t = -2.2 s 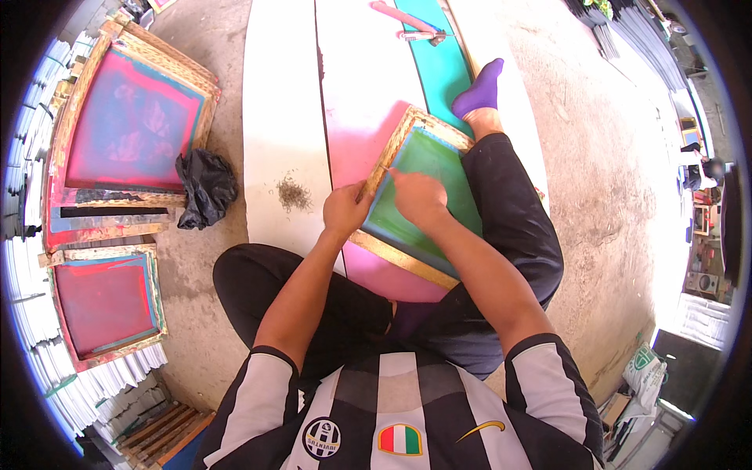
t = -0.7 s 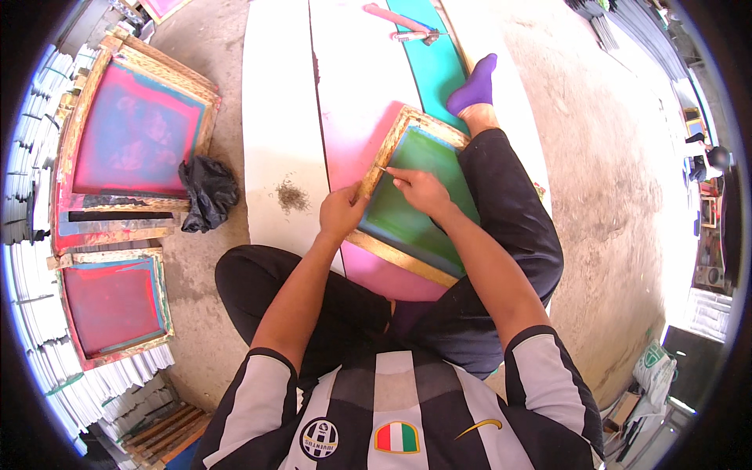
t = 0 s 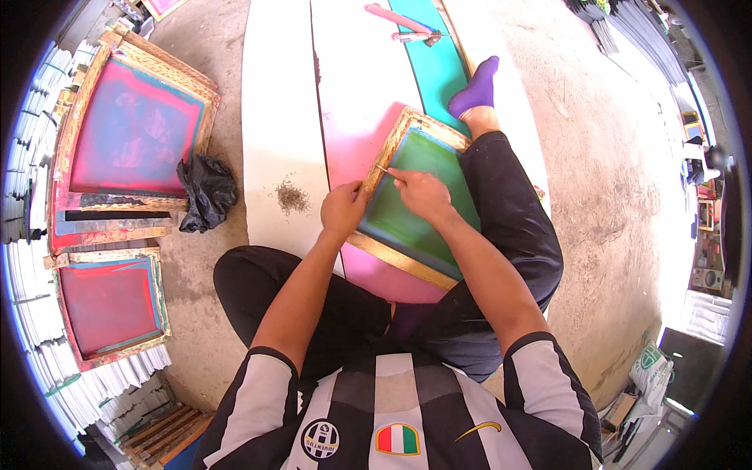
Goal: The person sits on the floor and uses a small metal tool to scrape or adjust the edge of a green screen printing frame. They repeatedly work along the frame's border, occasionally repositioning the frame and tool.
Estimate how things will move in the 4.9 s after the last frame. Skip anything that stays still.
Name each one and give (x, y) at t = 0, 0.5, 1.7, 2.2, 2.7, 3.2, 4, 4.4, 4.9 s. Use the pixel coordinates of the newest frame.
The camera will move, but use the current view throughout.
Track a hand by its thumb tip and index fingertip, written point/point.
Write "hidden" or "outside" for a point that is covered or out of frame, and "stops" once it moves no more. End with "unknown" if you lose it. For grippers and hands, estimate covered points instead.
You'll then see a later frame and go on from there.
left hand: (368, 190)/(362, 182) (371, 182)/(366, 177) (368, 178)/(363, 172) (373, 165)/(370, 163) (369, 181)/(367, 171) (370, 184)/(370, 171) (365, 183)/(366, 170) (369, 172)/(367, 165) (380, 176)/(374, 166)

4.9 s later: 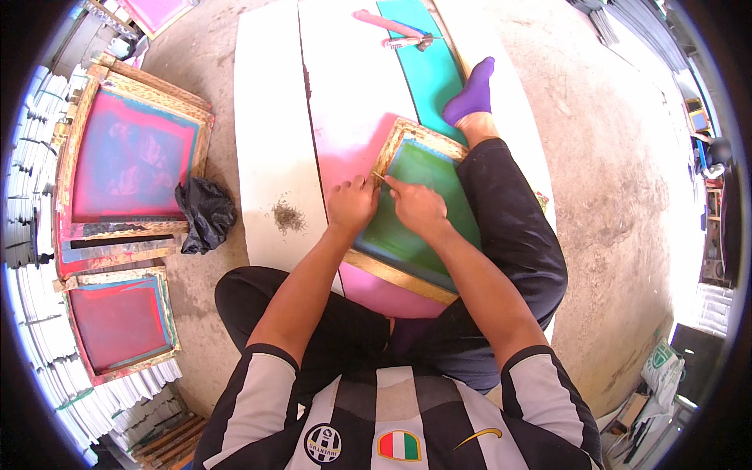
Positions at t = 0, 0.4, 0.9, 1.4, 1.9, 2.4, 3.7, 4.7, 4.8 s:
left hand: (376, 190)/(369, 180) (370, 204)/(362, 185) (370, 209)/(362, 196) (372, 207)/(365, 192) stops

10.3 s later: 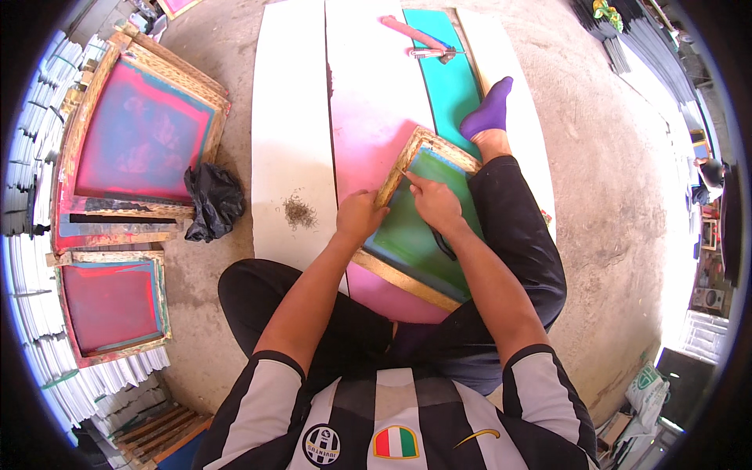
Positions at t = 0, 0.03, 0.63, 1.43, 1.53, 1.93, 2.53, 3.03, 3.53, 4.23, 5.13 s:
wooden screen printing frame with green mesh: (427, 219) (427, 218) (428, 219) (426, 220) (426, 219) (427, 219) (427, 219) (426, 219) (428, 219) (432, 220) (417, 234)
small metal screwdriver: (408, 176) (408, 176) (410, 173) (409, 177) (410, 173) (413, 178) (412, 177) (411, 175) (412, 176) (415, 180) (398, 196)
left hand: (386, 211)/(380, 196) (386, 211)/(380, 195) (388, 210)/(380, 196) (386, 209)/(377, 198) (387, 209)/(379, 196) (389, 209)/(381, 194) (388, 209)/(380, 196) (388, 209)/(378, 199) (387, 208)/(375, 200) (390, 211)/(381, 204) (380, 233)/(367, 220)
right hand: (415, 188)/(408, 174) (415, 188)/(409, 174) (419, 190)/(412, 174) (412, 187)/(409, 172) (414, 184)/(411, 169) (419, 188)/(415, 172) (421, 192)/(415, 176) (418, 193)/(414, 179) (416, 192)/(414, 175) (418, 192)/(416, 178) (408, 211)/(401, 196)

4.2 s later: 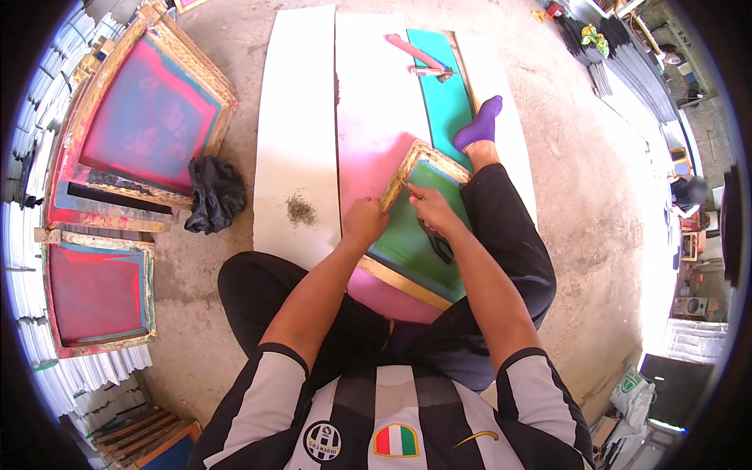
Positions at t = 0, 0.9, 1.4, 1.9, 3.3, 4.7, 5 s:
wooden screen printing frame with green mesh: (423, 226) (409, 239) stops
small metal screwdriver: (409, 188) (393, 202) (391, 202) (390, 202) (393, 201) (395, 204) (402, 194)
left hand: (384, 216)/(376, 209) (374, 237)/(362, 225) stops
right hand: (412, 199)/(409, 186) (402, 217)/(396, 202) (401, 219)/(393, 204) (397, 212)/(391, 199) (403, 211)/(394, 199) (402, 207)/(396, 196) (409, 203)/(402, 189)

